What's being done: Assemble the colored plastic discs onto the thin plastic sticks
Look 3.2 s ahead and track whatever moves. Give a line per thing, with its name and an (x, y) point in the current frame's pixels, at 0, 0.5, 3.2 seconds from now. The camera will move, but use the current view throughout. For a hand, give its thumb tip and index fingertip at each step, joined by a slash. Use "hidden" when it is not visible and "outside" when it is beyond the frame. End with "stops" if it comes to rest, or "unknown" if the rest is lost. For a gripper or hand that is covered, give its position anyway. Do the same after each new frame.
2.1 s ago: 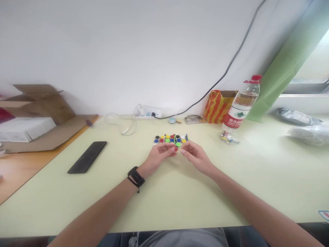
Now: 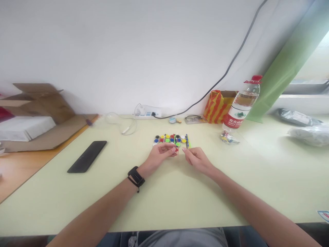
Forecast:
right hand: (182, 149)/(188, 162) (179, 153)/(182, 154) (198, 143)/(196, 144)

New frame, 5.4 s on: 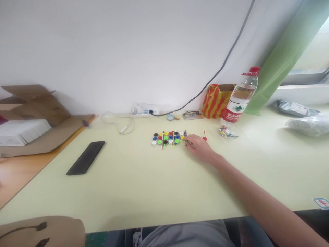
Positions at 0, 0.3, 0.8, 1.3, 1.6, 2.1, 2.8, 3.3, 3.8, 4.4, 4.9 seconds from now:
green plastic disc: (177, 141) (177, 141) (177, 141) (177, 141) (177, 141) (182, 143) (176, 155) (173, 150) stops
green plastic stick: (187, 141) (189, 142) (189, 141) (188, 141) (188, 142) (188, 143) (180, 153) (175, 148) (179, 151) (176, 149) (172, 154)
right hand: (189, 143)/(182, 142) (189, 144)/(183, 143) (190, 143)/(183, 142) (188, 142)/(182, 141) (188, 143)/(182, 142) (192, 144)/(188, 144) (188, 152)/(184, 154) (182, 149)/(179, 150) (178, 151)/(177, 151) (178, 151)/(177, 150) (179, 149)/(179, 147)

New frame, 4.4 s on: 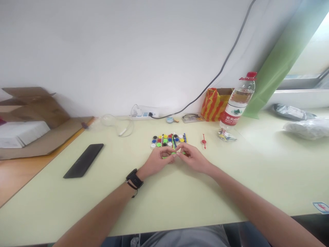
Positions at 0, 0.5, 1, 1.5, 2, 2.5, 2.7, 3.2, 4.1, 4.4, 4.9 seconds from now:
left hand: (178, 156)/(178, 155) (176, 154)/(177, 154) (174, 152)/(174, 148) (174, 152)/(172, 148) (174, 151)/(173, 149) (174, 151)/(172, 149) (174, 152)/(173, 149) (175, 151)/(174, 150) (172, 154)/(175, 149) (172, 154)/(174, 150) (172, 154)/(174, 151)
right hand: (178, 154)/(176, 153) (179, 152)/(178, 150) (180, 153)/(177, 143) (178, 150)/(185, 155) (180, 152)/(179, 149) (180, 150)/(188, 161) (178, 152)/(182, 154) (178, 156)/(181, 159) (193, 143)/(192, 141) (186, 148)/(183, 144) (186, 149)/(186, 146)

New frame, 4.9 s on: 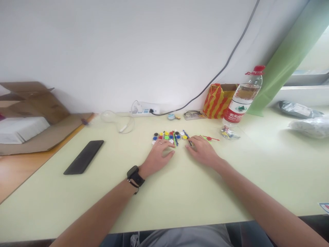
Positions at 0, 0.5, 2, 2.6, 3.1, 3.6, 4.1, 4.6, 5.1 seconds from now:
blue plastic stick: (186, 135) (188, 134) (179, 157) (174, 154) (172, 154) (171, 155) (172, 156) (178, 161) (176, 151)
blue plastic disc: (178, 137) (178, 137) (177, 157) (177, 155) (175, 152) (175, 153) (175, 156) (180, 157) (176, 147)
left hand: (173, 152)/(175, 149) (173, 150)/(175, 148) (179, 160)/(181, 155) (181, 158)/(181, 154) (180, 156)/(179, 152) (177, 157)/(178, 154) (176, 160)/(176, 159) (181, 160)/(181, 157) (175, 150)/(175, 145)
right hand: (188, 146)/(188, 144) (190, 142)/(190, 141) (184, 153)/(197, 156) (181, 157)/(189, 162) (181, 151)/(184, 155) (181, 153)/(181, 153) (180, 155)/(180, 152) (182, 149)/(182, 146) (184, 149)/(189, 128)

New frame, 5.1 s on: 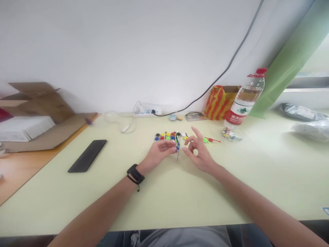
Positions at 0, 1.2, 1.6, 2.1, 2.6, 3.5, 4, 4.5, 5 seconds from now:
right hand: (185, 149)/(191, 129) (183, 154)/(181, 149) (182, 153)/(182, 150) (184, 151)/(179, 143) (184, 149)/(188, 159) (186, 146)/(184, 147) (184, 148)/(184, 132) (184, 146)/(185, 148) (182, 151)/(180, 140)

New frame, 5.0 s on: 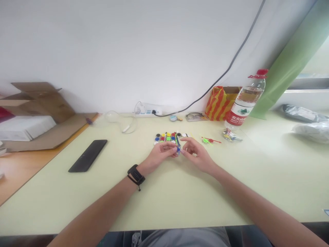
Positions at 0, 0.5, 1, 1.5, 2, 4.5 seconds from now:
blue plastic stick: (178, 149) (178, 146) (180, 151) (197, 138) (202, 138) (201, 141)
blue plastic disc: (178, 150) (177, 146) (179, 149) (196, 138) (204, 140) (200, 141)
right hand: (182, 151)/(180, 140) (186, 145)/(193, 160) (181, 152)/(183, 154) (197, 139)/(199, 143) (203, 141)/(205, 141) unknown

